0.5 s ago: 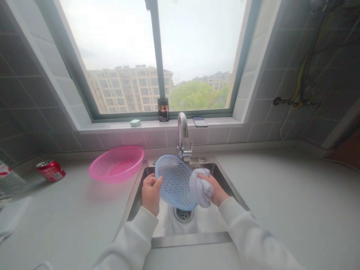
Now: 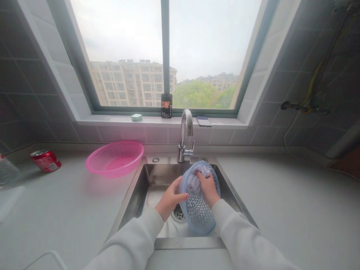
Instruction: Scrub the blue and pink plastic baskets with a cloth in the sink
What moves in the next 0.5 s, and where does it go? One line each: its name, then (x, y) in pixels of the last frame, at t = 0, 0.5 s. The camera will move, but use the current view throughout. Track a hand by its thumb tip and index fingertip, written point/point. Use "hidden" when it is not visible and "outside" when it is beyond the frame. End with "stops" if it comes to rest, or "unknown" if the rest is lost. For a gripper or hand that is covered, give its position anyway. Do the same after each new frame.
white striped cloth: (197, 178) (198, 189)
left hand: (190, 195)/(188, 176) (191, 205)/(186, 176)

